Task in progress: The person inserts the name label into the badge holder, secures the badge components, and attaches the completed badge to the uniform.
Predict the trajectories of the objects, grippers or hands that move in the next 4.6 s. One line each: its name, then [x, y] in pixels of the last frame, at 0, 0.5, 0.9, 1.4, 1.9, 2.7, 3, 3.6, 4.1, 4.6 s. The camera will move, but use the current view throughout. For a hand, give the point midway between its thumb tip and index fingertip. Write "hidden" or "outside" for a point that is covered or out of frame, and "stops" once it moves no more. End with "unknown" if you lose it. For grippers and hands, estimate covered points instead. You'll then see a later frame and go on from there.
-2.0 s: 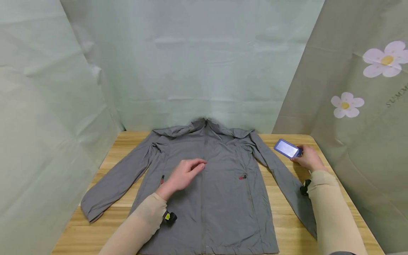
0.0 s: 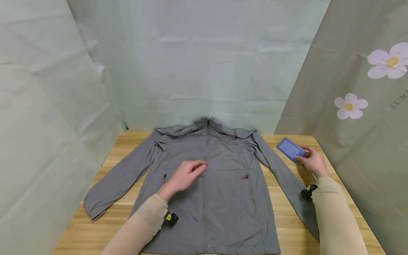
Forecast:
blue badge holder: [291, 149] [288, 148] [285, 147] [279, 146] [263, 148] [233, 153] [225, 158] [221, 160] [220, 160] [216, 159]
left hand: [200, 166] [199, 165] [199, 164] [197, 158] [196, 154] [204, 151] [207, 154] [205, 155] [206, 157] [201, 155]
right hand: [292, 152] [291, 149] [288, 149] [281, 149] [266, 152] [237, 156] [229, 160] stops

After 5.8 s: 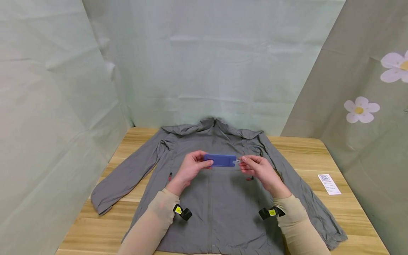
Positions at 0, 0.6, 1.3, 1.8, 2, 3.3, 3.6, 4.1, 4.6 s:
blue badge holder: [221, 161] [219, 161] [219, 158] [219, 157] [220, 156] [224, 155] [225, 155] [227, 154] [224, 153]
left hand: [205, 161] [206, 162] [203, 160] [203, 158] [203, 158] [207, 149] [209, 149] [220, 155] [223, 157]

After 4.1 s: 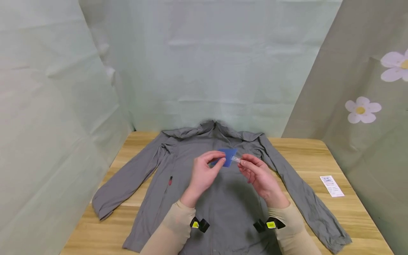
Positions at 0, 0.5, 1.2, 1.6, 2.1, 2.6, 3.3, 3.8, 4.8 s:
metal badge clip with clear strap: [237, 160] [234, 161] [234, 162] [232, 162] [233, 162] [233, 163] [232, 163] stops
left hand: [220, 157] [222, 160] [223, 161] [223, 161] [222, 161] [224, 163] [223, 163] [223, 163] [220, 167]
right hand: [235, 160] [234, 161] [232, 162] [232, 163] [231, 165] [234, 167] [237, 169] [236, 169] [235, 172]

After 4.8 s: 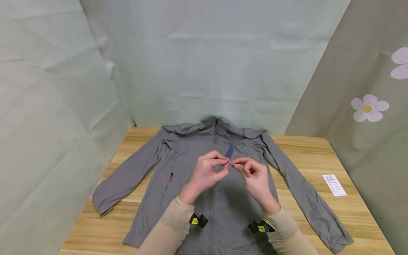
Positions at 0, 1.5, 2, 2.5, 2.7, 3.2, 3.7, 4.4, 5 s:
blue badge holder: [229, 152] [231, 154] [230, 161] [231, 165] [231, 164] [234, 163] [234, 161] [228, 157] [226, 157]
metal badge clip with clear strap: [233, 164] [232, 165] [236, 162] [238, 161] [237, 161] [240, 160] [241, 159] stops
left hand: [222, 165] [220, 168] [221, 164] [217, 151] [216, 152] [224, 161] [223, 161] [214, 154] [213, 154]
right hand: [237, 171] [239, 171] [242, 167] [245, 166] [244, 166] [247, 166] [248, 165] stops

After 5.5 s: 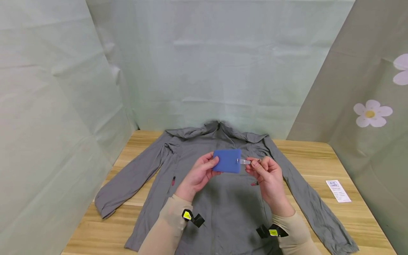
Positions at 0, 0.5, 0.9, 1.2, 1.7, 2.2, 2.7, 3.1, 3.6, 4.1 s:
blue badge holder: [226, 161] [223, 160] [221, 159] [221, 162] [216, 167] [215, 168] [217, 167] [218, 167] [221, 165] [224, 164]
metal badge clip with clear strap: [245, 162] [245, 162] [251, 156] [249, 161] [242, 165] [243, 166] [243, 165] [244, 166] [245, 166] hidden
left hand: [214, 157] [211, 157] [209, 155] [209, 159] [203, 164] [203, 165] [204, 164] [205, 165] [209, 162] [211, 163]
right hand: [252, 167] [253, 167] [259, 163] [253, 164] [245, 164] [245, 164] [244, 165] [245, 163] [247, 159] [239, 162]

